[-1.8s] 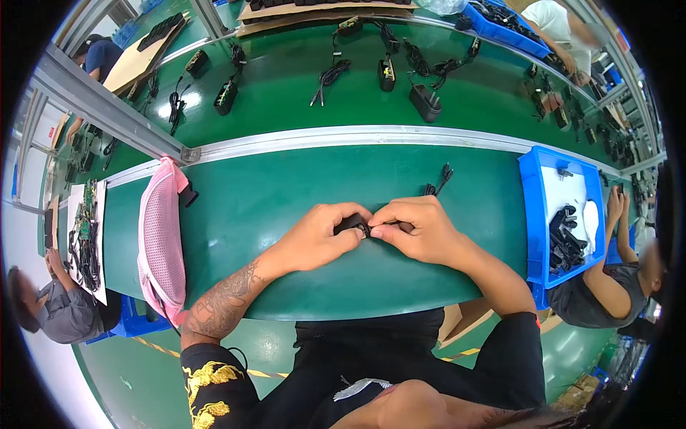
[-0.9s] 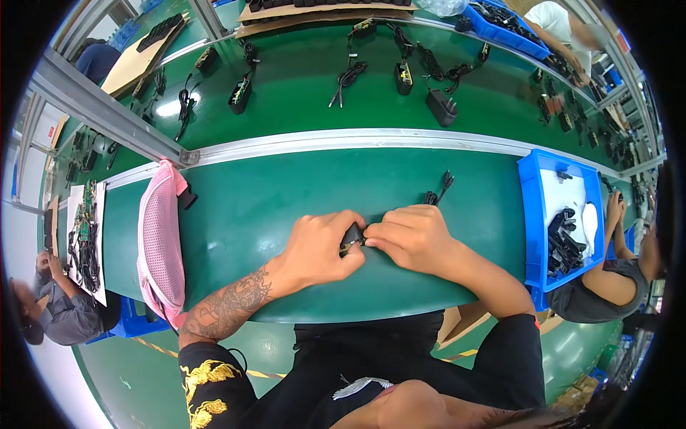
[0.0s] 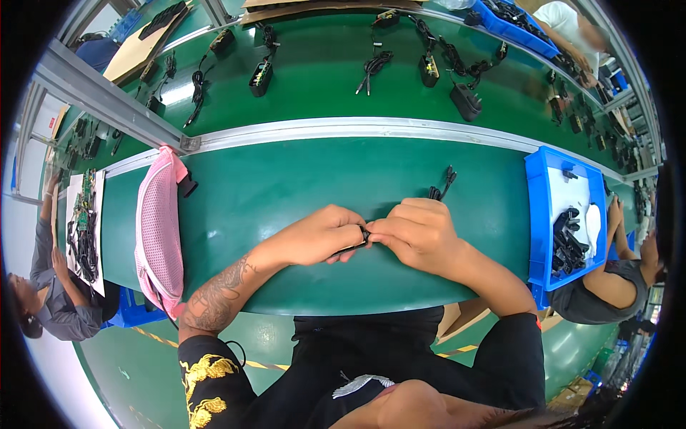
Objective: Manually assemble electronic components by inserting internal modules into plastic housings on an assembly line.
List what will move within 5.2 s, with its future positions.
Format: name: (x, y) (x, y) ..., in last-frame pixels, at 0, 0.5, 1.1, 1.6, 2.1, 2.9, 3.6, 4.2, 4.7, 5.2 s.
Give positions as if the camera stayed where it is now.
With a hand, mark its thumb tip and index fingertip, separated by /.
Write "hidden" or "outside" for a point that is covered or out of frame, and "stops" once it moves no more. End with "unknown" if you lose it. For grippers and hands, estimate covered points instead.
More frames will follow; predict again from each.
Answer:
black adapter housing with circuit board and cable: (356, 238) (350, 232) (305, 176) (318, 173) (312, 160) (301, 161) (281, 160) (281, 163) (278, 163) (275, 161)
black adapter cover with plug prongs: hidden hidden hidden (565, 228) (582, 181) (382, 183) (306, 167) (303, 172) (299, 171) (294, 171)
left hand: (360, 237)/(364, 250) (353, 235)/(358, 244) (309, 181)/(311, 164) (322, 179)/(325, 161) (316, 167)/(323, 151) (302, 147)/(310, 135) (285, 153)/(287, 136) (283, 160)/(285, 140) (279, 159)/(282, 139) (278, 162)/(277, 140)
right hand: (375, 237)/(376, 229) (370, 233)/(371, 226) (426, 186)/(422, 165) (563, 237)/(569, 221) (587, 201)/(593, 189) (400, 201)/(389, 173) (306, 181)/(304, 163) (299, 184)/(300, 166) (297, 184)/(295, 169) (291, 185)/(291, 170)

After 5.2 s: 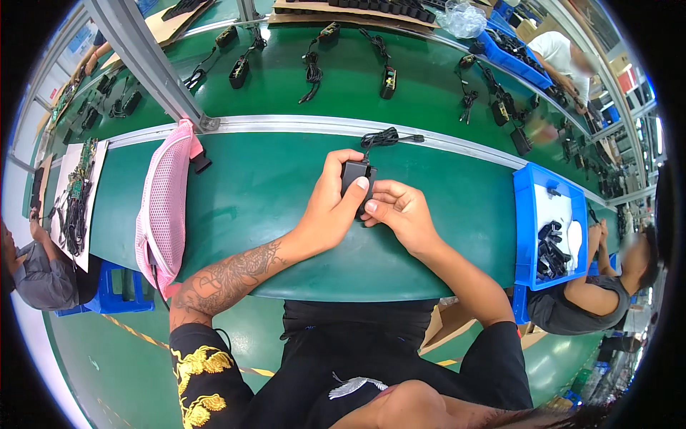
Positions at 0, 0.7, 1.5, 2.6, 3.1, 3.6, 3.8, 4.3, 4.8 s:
black adapter housing with circuit board and cable: (354, 179) (347, 186) (337, 194) (335, 197) (333, 197) (331, 198) (332, 198) (335, 192) (335, 186)
black adapter cover with plug prongs: (369, 191) (363, 186) (351, 194) (349, 202) (346, 202) (346, 202) (346, 204) (348, 195) (354, 192)
left hand: (361, 181)/(358, 159) (369, 192)/(345, 156) (367, 198)/(345, 181) (363, 201)/(344, 195) (370, 205)/(346, 192) (368, 210)/(340, 195) (368, 210)/(344, 193) (362, 196)/(345, 189) (340, 169)/(345, 160)
right hand: (368, 204)/(362, 189) (355, 216)/(353, 199) (352, 220)/(351, 200) (347, 227)/(356, 209) (353, 225)/(355, 206) (349, 225)/(353, 199) (348, 229)/(353, 203) (350, 223)/(358, 206) (358, 205)/(351, 187)

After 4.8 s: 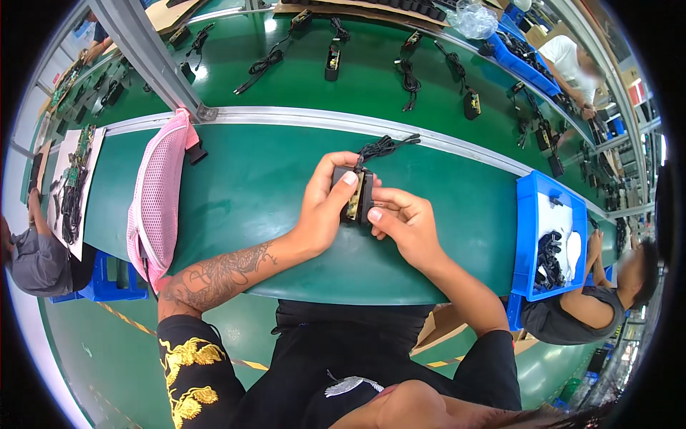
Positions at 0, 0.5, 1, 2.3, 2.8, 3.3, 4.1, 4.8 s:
black adapter cover with plug prongs: (367, 197) (363, 195) (361, 188) (358, 188) (356, 189) (355, 189) (357, 223) (359, 226)
left hand: (353, 173)/(359, 163) (358, 176)/(358, 161) (371, 194)/(351, 161) (369, 195)/(348, 173) (365, 196)/(348, 174) (366, 193)/(357, 169) (364, 194)/(368, 177) (367, 220)/(370, 205)
right hand: (370, 211)/(364, 192) (365, 210)/(361, 187) (362, 212)/(359, 191) (352, 217)/(357, 203) (348, 219)/(359, 207) (349, 219)/(362, 207) (338, 243)/(334, 200) (340, 259)/(335, 206)

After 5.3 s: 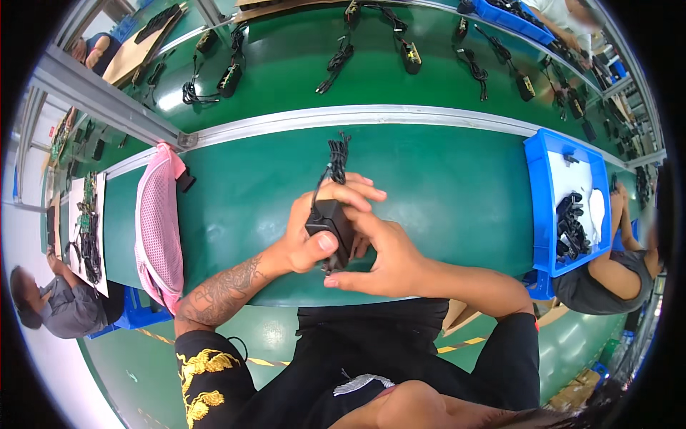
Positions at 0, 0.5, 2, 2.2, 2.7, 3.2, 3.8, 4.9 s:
black adapter housing with circuit board and cable: (326, 223) (334, 221) (336, 194) (336, 194) (338, 198) stops
black adapter cover with plug prongs: (342, 238) (350, 236) (360, 195) (358, 196) (357, 201) stops
left hand: (337, 245)/(363, 210) (339, 241)/(372, 209) (337, 178)/(348, 162) (342, 182)/(348, 166) (345, 184)/(348, 167) (343, 183)/(351, 170) (347, 182)/(354, 174) (350, 189)/(349, 174)
right hand: (331, 283)/(333, 220) (338, 275)/(341, 219) (364, 215)/(354, 191) (362, 217)/(355, 192) (361, 219)/(353, 196) (359, 223)/(354, 200) (358, 226)/(356, 204) (358, 223)/(349, 204)

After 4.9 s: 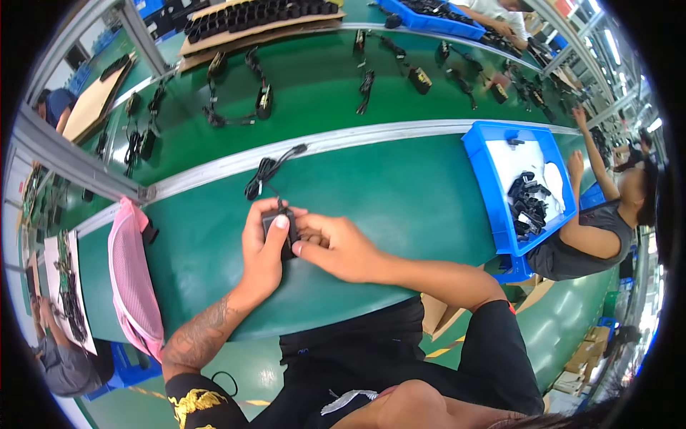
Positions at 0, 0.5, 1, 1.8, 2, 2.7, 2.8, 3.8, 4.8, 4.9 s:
black adapter housing with circuit board and cable: (277, 230) (271, 225) (270, 224) (267, 222) (275, 223) (266, 222) (265, 224) (252, 224) (262, 230) (261, 233)
black adapter cover with plug prongs: (293, 233) (292, 235) (292, 234) (291, 232) (297, 231) (289, 230) (289, 234) (266, 241) (281, 244) (277, 243)
left hand: (284, 218)/(283, 203) (287, 217)/(277, 200) (279, 202)/(272, 184) (283, 219)/(270, 203) (291, 220)/(277, 204) (285, 222)/(271, 206) (285, 224)/(271, 208) (264, 221)/(256, 205) (280, 229)/(267, 212) (278, 230)/(266, 213)
right hand: (299, 248)/(289, 232) (299, 248)/(294, 231) (435, 361)/(340, 260) (437, 310)/(361, 341) (417, 308)/(343, 347) (419, 291)/(343, 313) (438, 286)/(369, 293) (553, 363)/(555, 291) (463, 358)/(334, 362) (460, 355)/(316, 371)

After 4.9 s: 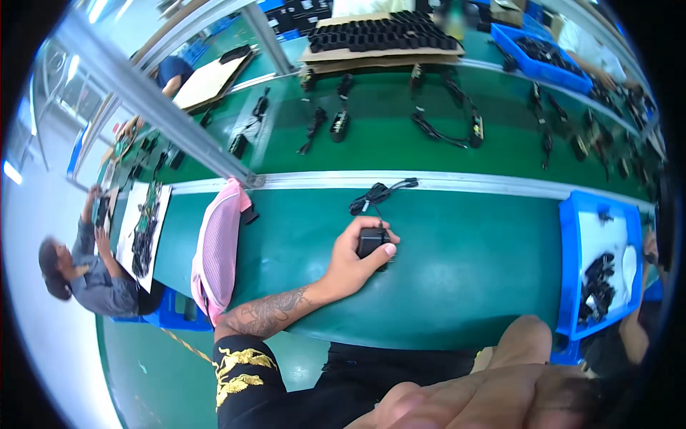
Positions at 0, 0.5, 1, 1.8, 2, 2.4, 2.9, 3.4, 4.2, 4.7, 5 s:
black adapter housing with circuit board and cable: (372, 242) (380, 240) (382, 230) (376, 246) (378, 243) (377, 247) (379, 248) (381, 248) (377, 245) (377, 251) (381, 254)
black adapter cover with plug prongs: (384, 257) (394, 244) (395, 233) (390, 246) (394, 247) (394, 248) (392, 252) (393, 250) (397, 243) (409, 257) (404, 275)
left hand: (390, 245)/(382, 226) (400, 248)/(392, 229) (400, 234)/(393, 215) (391, 248)/(389, 224) (383, 234)/(390, 219) (377, 228)/(391, 223) (377, 230)/(390, 225) (378, 227)/(392, 225) (363, 217)/(388, 221) (364, 222)/(390, 231) (369, 225)/(392, 235)
right hand: (527, 403)/(448, 390) outside (412, 254)/(410, 236) (390, 265)/(386, 244) (395, 260)/(388, 242) (396, 259)/(386, 245) (393, 263)/(388, 243) (391, 265)/(388, 245) (395, 257)/(392, 241) (389, 266)/(393, 239) (399, 270)/(395, 252)

